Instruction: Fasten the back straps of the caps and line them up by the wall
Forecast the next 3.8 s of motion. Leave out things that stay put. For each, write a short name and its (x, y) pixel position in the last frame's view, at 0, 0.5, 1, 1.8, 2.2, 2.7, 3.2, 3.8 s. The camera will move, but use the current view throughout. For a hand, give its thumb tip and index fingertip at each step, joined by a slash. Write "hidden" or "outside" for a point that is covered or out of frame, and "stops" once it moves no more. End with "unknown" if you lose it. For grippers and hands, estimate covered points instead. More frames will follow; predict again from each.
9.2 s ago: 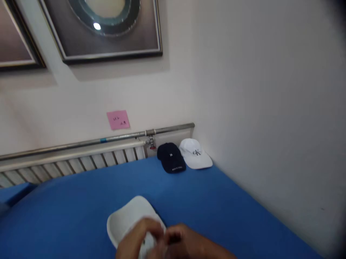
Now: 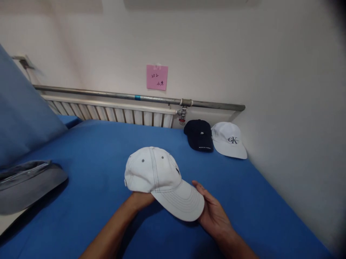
white cap with polo logo: (161, 181) (174, 169) (171, 172) (171, 170) (167, 172) (171, 155) (175, 134) (175, 134)
left hand: (161, 183)/(157, 172) (164, 183)/(166, 174) (160, 182)/(163, 174) (157, 178)/(158, 174) (156, 180)/(156, 175) (156, 171)/(161, 171) (156, 173)/(163, 173) (159, 174)/(163, 173)
right hand: (195, 185)/(194, 182) (196, 189)/(195, 179) (195, 188)/(191, 181) (194, 190)/(193, 188) (194, 191)/(192, 187) (190, 167)/(190, 165) (184, 142)/(182, 143) (184, 155)/(185, 153)

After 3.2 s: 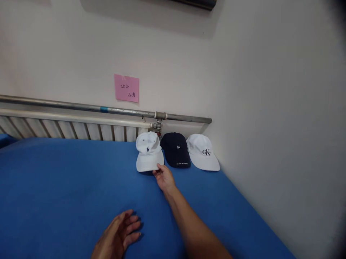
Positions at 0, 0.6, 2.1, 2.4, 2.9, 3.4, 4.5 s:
left hand: (122, 214)/(132, 212) (126, 216)/(133, 213) (70, 224)/(67, 221) outside outside (103, 218)/(107, 207) (118, 251)/(121, 250)
right hand: (159, 161)/(157, 161) (160, 179)/(161, 175) (141, 195)/(138, 197) (141, 197)/(138, 198) (144, 212)/(141, 213) unknown

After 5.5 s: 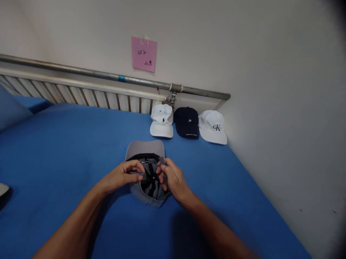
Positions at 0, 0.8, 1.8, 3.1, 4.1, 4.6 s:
left hand: (143, 177)/(143, 174) (146, 175)/(146, 173) (149, 185)/(147, 181) (150, 178)/(149, 179) (152, 179)/(148, 181) (149, 180)/(145, 182)
right hand: (161, 165)/(158, 167) (154, 177)/(152, 176) (152, 176)/(153, 178) (151, 184)/(153, 184) (153, 182)/(154, 177) (151, 185)/(151, 183)

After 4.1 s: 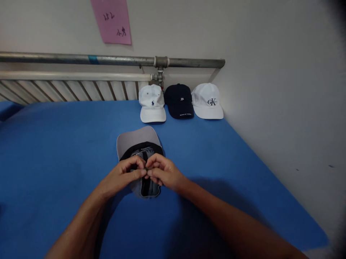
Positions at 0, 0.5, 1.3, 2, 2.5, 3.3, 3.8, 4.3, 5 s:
left hand: (146, 169)/(142, 172) (142, 171)/(138, 175) (137, 169)/(138, 169) (142, 178)/(146, 176) (141, 177)/(142, 174) (145, 177)/(145, 176) (147, 177)/(147, 176) (144, 180)/(145, 179) (146, 177)/(147, 178)
right hand: (147, 172)/(148, 167) (145, 176)/(145, 174) (145, 175)/(145, 169) (150, 166)/(150, 166) (149, 177)/(153, 180) (146, 181)/(150, 184) (149, 181)/(153, 183) (145, 180)/(149, 181) (148, 179)/(151, 183)

